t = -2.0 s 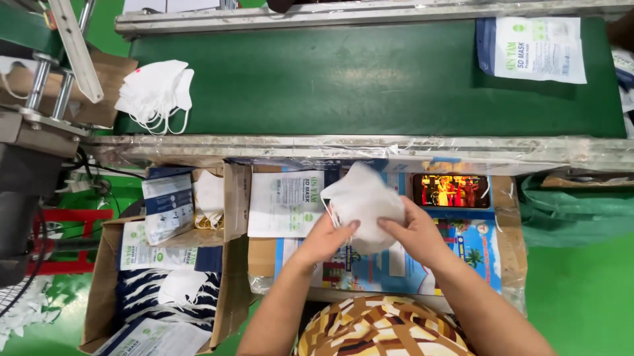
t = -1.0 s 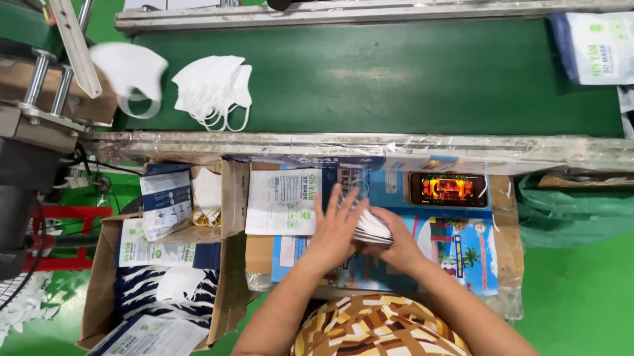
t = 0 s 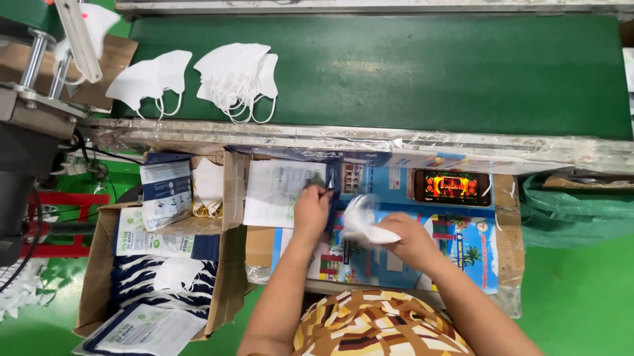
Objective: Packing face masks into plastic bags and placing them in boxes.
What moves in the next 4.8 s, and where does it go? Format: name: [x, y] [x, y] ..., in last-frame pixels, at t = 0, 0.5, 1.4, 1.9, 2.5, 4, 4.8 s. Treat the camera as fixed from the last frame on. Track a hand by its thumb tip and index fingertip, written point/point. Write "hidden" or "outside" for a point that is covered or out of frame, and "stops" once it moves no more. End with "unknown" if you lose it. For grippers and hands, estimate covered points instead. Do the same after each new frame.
stack of white face masks: [368, 225] [384, 217] hidden hidden hidden hidden hidden
stack of white face masks: [237, 76] [237, 76] [237, 76] [237, 76] [237, 76] [378, 219] [376, 212]
white and navy plastic mask bag: [291, 194] [335, 216] [356, 232] [358, 251] [354, 238] [593, 60] hidden
left hand: [328, 193]/[322, 193] [369, 229]/[360, 229] [339, 199]/[336, 204] [363, 232]/[364, 226] [345, 216]/[343, 213] [368, 243]/[371, 191] [332, 202]/[329, 189]
right hand: [380, 245]/[376, 231] [376, 223]/[375, 217] [371, 245]/[370, 241] [373, 235]/[369, 227] [377, 236]/[384, 234] [368, 245]/[388, 198] [393, 221]/[393, 203]

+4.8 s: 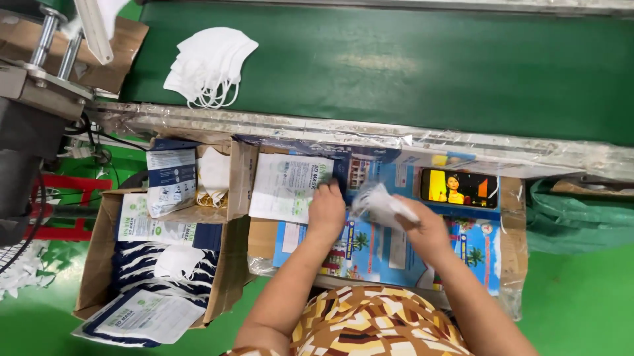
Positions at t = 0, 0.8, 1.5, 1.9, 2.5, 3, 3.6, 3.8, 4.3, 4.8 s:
stack of white face masks: [210, 62] [210, 62] [210, 62] [210, 62] [210, 62] [249, 47] [380, 208] [383, 216] [391, 215] [393, 203]
white and navy plastic mask bag: [297, 188] [342, 209] [360, 227] [369, 247] [413, 163] [589, 51] stops
left hand: [336, 196]/[333, 182] [373, 220]/[367, 222] [354, 199]/[354, 198] [373, 221]/[371, 216] [294, 137]/[288, 127] [255, 76]/[250, 64] [365, 236]/[357, 170] [359, 227]/[374, 189] [349, 207]/[355, 179] [351, 207]/[347, 204]
right hand: [397, 216]/[398, 197] [378, 227]/[375, 223] [378, 242]/[379, 241] [379, 230]/[376, 224] [428, 202]/[417, 198] [395, 215]/[391, 211] [390, 224]/[393, 202] [375, 230]/[386, 195] [392, 226]/[388, 211] [411, 220]/[395, 197]

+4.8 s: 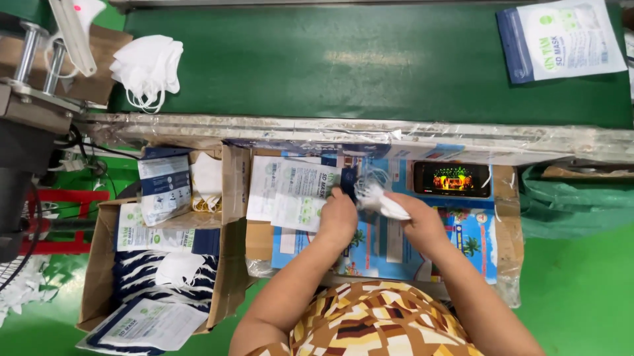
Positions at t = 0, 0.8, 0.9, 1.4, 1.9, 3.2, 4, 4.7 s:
stack of white face masks: [148, 66] [148, 66] [148, 66] [148, 66] [148, 66] [374, 204] [378, 222] [369, 225]
white and navy plastic mask bag: [311, 196] [334, 206] [342, 205] [355, 223] [357, 246] [490, 40] stops
white and navy plastic mask bag: [266, 188] [266, 188] [266, 188] [266, 188] [266, 188] [266, 188] [266, 188] [291, 193]
left hand: [347, 207]/[342, 205] [368, 215]/[361, 216] [369, 217]/[364, 217] [345, 194]/[344, 195] [364, 226]/[363, 218] [364, 225]/[353, 166] [356, 226]/[365, 196] [323, 194]/[316, 198]
right hand: [405, 218]/[388, 195] [378, 214]/[372, 209] [375, 225]/[369, 221] [368, 246]/[369, 209] [373, 227]/[370, 221] [390, 217]/[394, 194] [377, 235]/[374, 219] [390, 228]/[376, 215]

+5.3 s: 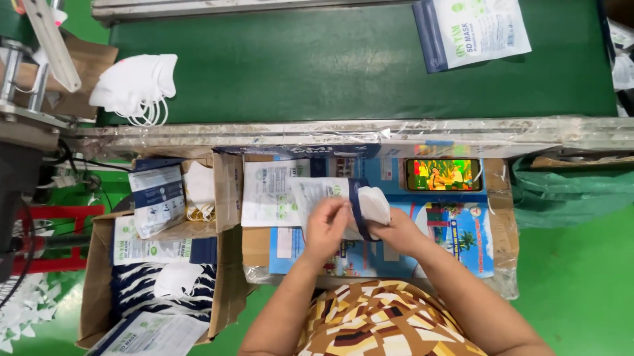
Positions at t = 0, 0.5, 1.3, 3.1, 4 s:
white and navy plastic mask bag: [330, 205] [356, 229] [347, 229] [573, 18] [573, 18]
left hand: [351, 209]/[347, 206] [341, 199]/[338, 196] [336, 208]/[335, 206] [248, 71]/[208, 47] [242, 80]/[215, 56]
right hand: [369, 229]/[363, 223] [363, 242]/[360, 214] [366, 227]/[369, 221] [362, 211]/[365, 207] [369, 221]/[368, 215]

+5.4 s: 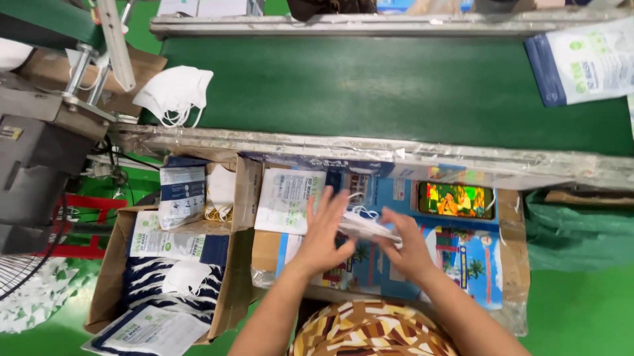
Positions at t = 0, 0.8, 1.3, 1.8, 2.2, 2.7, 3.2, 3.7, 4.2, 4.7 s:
stack of white face masks: [367, 227] [389, 244] [378, 229] [392, 225] hidden hidden hidden hidden hidden hidden
stack of white face masks: [174, 91] [174, 91] [174, 91] [174, 91] [174, 91] [174, 91] [174, 91] [337, 153] [375, 234] [382, 235]
white and navy plastic mask bag: [295, 201] [295, 201] [297, 205] [344, 212] [366, 260] [368, 260] [497, 126] [547, 88] stops
left hand: [351, 242]/[346, 195] [337, 213]/[334, 195] [328, 203]/[321, 205] [368, 241]/[361, 241] [376, 241]/[374, 239] [369, 239]/[369, 233] [303, 119]/[273, 82] [319, 168]/[322, 154] [361, 255]/[367, 205] [367, 251]/[379, 209]
right hand: [380, 235]/[382, 212] [403, 252]/[400, 244] [395, 248]/[387, 233] [389, 225]/[392, 217] [380, 274]/[369, 266] [378, 245]/[378, 241] [430, 209]/[423, 205] [407, 210]/[406, 184] [371, 255]/[395, 210] [375, 246]/[397, 209]

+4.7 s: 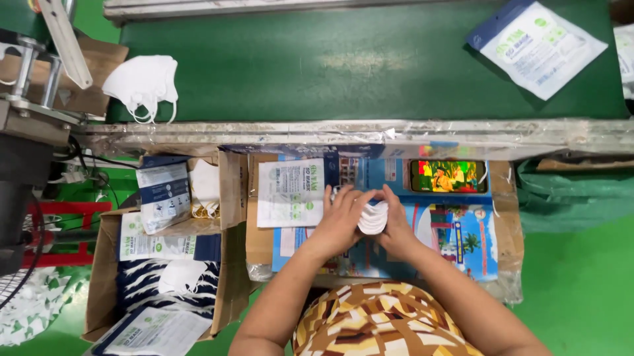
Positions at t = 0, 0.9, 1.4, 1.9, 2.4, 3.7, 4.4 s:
stack of white face masks: [371, 217] [397, 195] [363, 218] [359, 222] [381, 209] hidden hidden
stack of white face masks: [142, 83] [142, 83] [142, 83] [142, 83] [142, 83] [142, 83] [270, 74]
white and navy plastic mask bag: [296, 192] [296, 192] [296, 192] [289, 190] [333, 192] [355, 237] [572, 32]
left hand: [358, 234]/[366, 191] [335, 200]/[325, 184] [334, 194]/[323, 185] [324, 190]/[319, 182] [353, 217]/[346, 217] [343, 208]/[343, 204] [272, 110]/[274, 104]
right hand: [366, 227]/[385, 189] [397, 209]/[396, 191] [387, 229]/[370, 216] [380, 233]/[366, 222] [377, 209]/[381, 199] [385, 222]/[384, 217] [402, 195]/[397, 181]

